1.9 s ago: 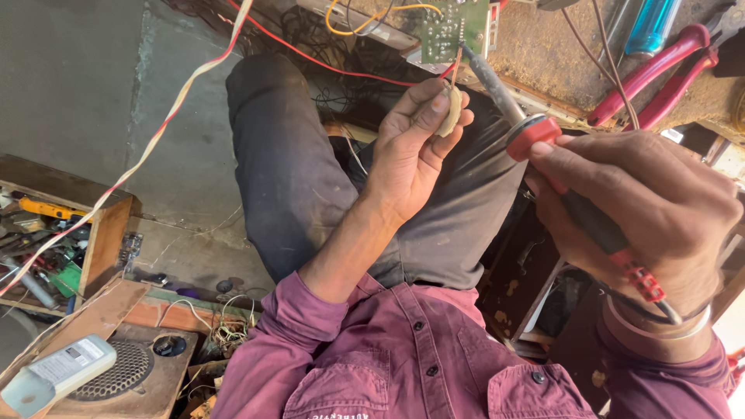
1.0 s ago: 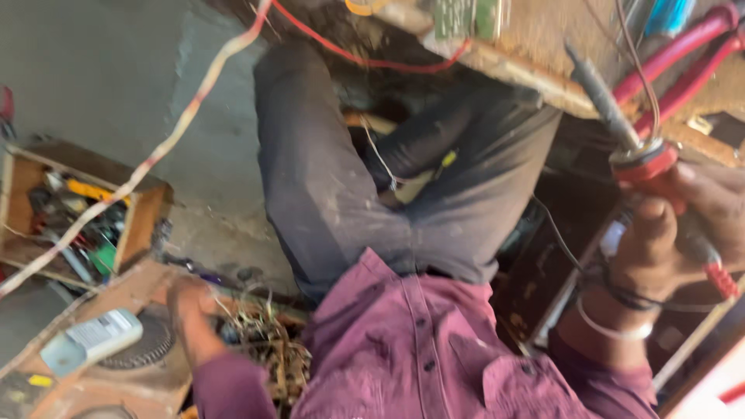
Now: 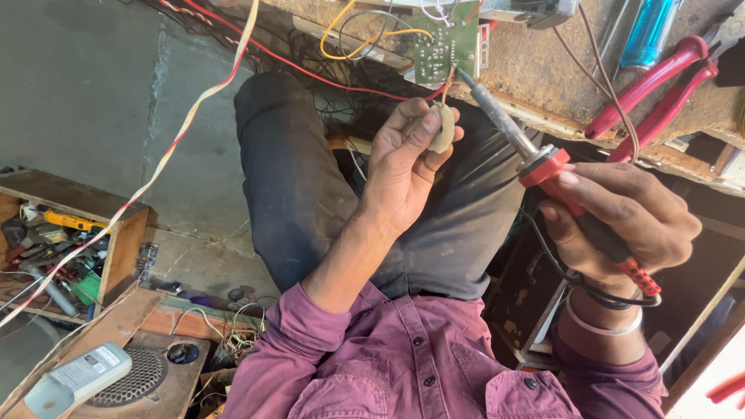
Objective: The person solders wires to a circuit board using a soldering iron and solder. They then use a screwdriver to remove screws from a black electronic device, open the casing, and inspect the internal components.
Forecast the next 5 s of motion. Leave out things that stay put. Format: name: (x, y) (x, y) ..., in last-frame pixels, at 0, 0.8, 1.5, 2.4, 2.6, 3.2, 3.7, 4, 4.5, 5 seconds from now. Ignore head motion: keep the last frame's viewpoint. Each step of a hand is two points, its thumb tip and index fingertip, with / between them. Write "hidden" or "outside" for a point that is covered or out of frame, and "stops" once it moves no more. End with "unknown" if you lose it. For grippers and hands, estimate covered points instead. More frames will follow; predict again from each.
red and black soldering iron: (544, 168) (538, 158) (527, 157) (634, 221) (625, 213) (567, 185) (549, 167) (541, 159) (539, 154) (540, 152)
small spool of copper solder wick: (443, 128) (444, 127) (448, 127) (405, 189) (406, 178) (408, 149) (441, 123) (438, 125) (446, 124) (446, 124)
left hand: (425, 120)/(426, 108) (427, 119)/(428, 105) (429, 119)/(432, 106) (368, 180)/(372, 165) (187, 222)/(188, 226) (395, 137)/(390, 124) (425, 117)/(423, 109) (423, 116)/(422, 106) (429, 114)/(429, 106) (430, 114)/(427, 106)
right hand: (541, 199)/(566, 174) (532, 189)/(557, 168) (534, 191)/(542, 166) (623, 250)/(652, 216) (626, 256)/(657, 226) (562, 217)/(591, 194) (546, 200)/(574, 175) (535, 188)/(561, 166) (534, 184)/(559, 161) (533, 181)/(557, 158)

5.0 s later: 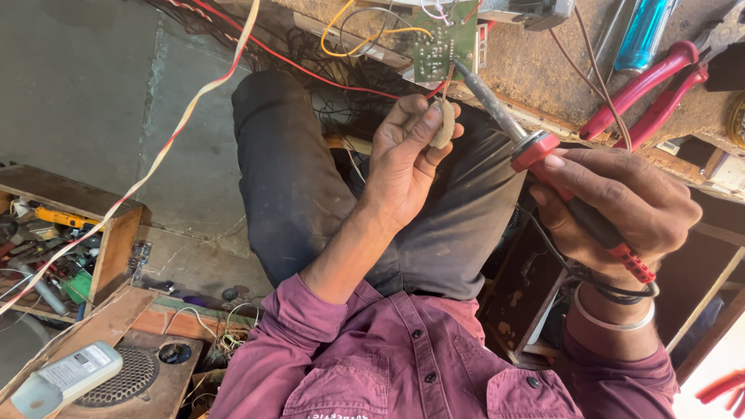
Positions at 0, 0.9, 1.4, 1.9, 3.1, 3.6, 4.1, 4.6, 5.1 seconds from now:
red and black soldering iron: (536, 151) (526, 151) (529, 146) (619, 185) (540, 155) (538, 149) (535, 148) (526, 155) (531, 149)
left hand: (428, 114)/(425, 105) (429, 114)/(427, 107) (421, 106)/(419, 100) (191, 264)/(180, 258) (428, 113)/(422, 107) (429, 112)/(424, 105) (431, 109)/(426, 105) (434, 110)/(428, 105) (438, 111)/(433, 104)
right hand: (529, 180)/(552, 157) (533, 179)/(543, 158) (536, 180)/(548, 160) (627, 230)/(655, 189) (541, 185)/(561, 162) (537, 174)/(558, 154) (533, 176)/(549, 157) (522, 183)/(544, 161) (527, 172)/(545, 146)

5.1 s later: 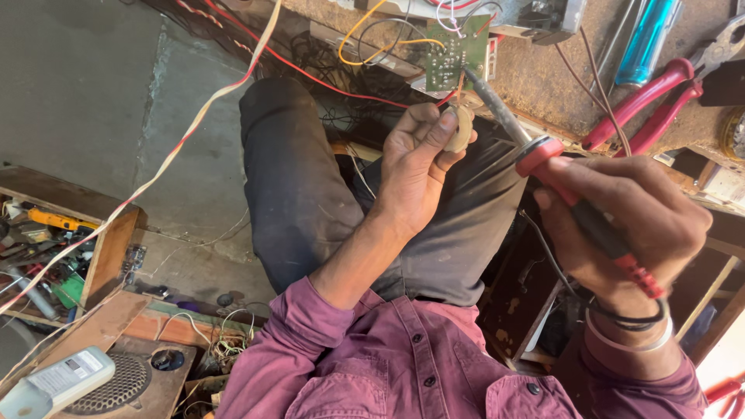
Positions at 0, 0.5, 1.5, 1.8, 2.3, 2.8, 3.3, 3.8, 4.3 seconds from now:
red and black soldering iron: (539, 157) (528, 162) (613, 193) (595, 191) (558, 174) (544, 162) (545, 159) (542, 157) (527, 158)
small spool of copper solder wick: (460, 129) (459, 128) (252, 224) (204, 246) (448, 136) (450, 129) (451, 130) (454, 131) (460, 130)
left hand: (445, 119)/(439, 113) (441, 119)/(435, 115) (172, 275)/(163, 275) (203, 232)/(187, 232) (431, 126)/(421, 121) (435, 121)/(424, 116) (437, 120)/(426, 119) (438, 123)/(430, 118) (443, 119)/(435, 119)
right hand: (535, 180)/(553, 155) (528, 190)/(537, 168) (615, 238)/(645, 206) (594, 230)/(623, 200) (555, 203)/(581, 186) (540, 190)/(563, 168) (541, 187)/(564, 166) (541, 187)/(561, 165) (533, 201)/(531, 174)

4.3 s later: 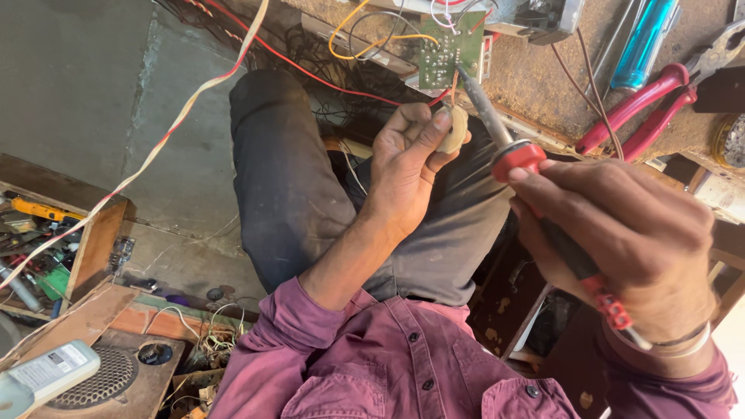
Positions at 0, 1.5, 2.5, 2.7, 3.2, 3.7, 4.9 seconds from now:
red and black soldering iron: (519, 161) (577, 186) (539, 157) (541, 155) (553, 139) (550, 127) (669, 204)
small spool of copper solder wick: (454, 129) (313, 160) (447, 125) (448, 126) (454, 125) (457, 124) hidden
left hand: (437, 118)/(429, 117) (297, 144)/(284, 140) (431, 115)/(428, 111) (432, 117)/(426, 112) (436, 118)/(433, 112) (441, 114)/(437, 112) (161, 266)/(150, 263)
right hand: (524, 205)/(523, 178) (574, 220)/(604, 200) (535, 186)/(558, 164) (535, 186)/(558, 165) (563, 166)/(570, 142) (559, 162)/(558, 132) (676, 258)/(699, 221)

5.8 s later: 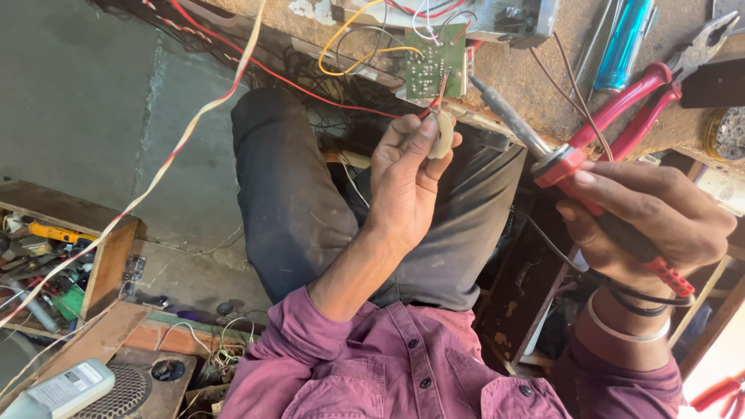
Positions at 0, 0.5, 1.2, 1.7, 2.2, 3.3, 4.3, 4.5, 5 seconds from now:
red and black soldering iron: (559, 166) (536, 150) (548, 130) (524, 143) (602, 176) (571, 160) (540, 147) (542, 144) (527, 145)
small spool of copper solder wick: (441, 135) (441, 132) (447, 132) (446, 128) (429, 163) (435, 138) (444, 134) stops
left hand: (424, 130)/(421, 126) (423, 127)/(421, 123) (429, 127)/(428, 124) (425, 127)/(426, 125) (385, 154)/(383, 155) (417, 129)/(412, 122) (427, 127)/(423, 121) stops
right hand: (562, 199)/(586, 175) (543, 174)/(556, 155) (558, 157)/(561, 129) (526, 174)/(527, 146) (594, 204)/(613, 182) (569, 198)/(600, 173) (548, 172)/(562, 146) (555, 172)/(564, 146) (543, 174)/(543, 145)

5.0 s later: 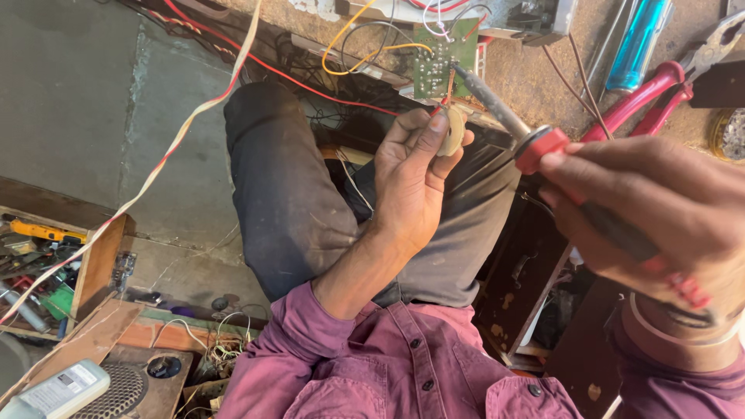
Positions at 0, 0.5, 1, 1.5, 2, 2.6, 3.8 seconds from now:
red and black soldering iron: (541, 151) (551, 141) (549, 139) (609, 207) (579, 184) (590, 168) (581, 162)
small spool of copper solder wick: (453, 130) (451, 129) (444, 121) (182, 226) (196, 219) (452, 149) (462, 142)
left hand: (433, 124)/(431, 118) (432, 123)/(430, 116) (423, 118)/(422, 111) (186, 211)/(183, 217) (185, 208)/(176, 204) (430, 142)/(427, 135) (441, 136)/(439, 131)
right hand: (556, 181)/(560, 153) (557, 166)/(564, 139) (562, 178)/(572, 146) (614, 248)/(646, 205) (584, 221)/(615, 188) (590, 201)/(619, 184) (587, 195)/(601, 174)

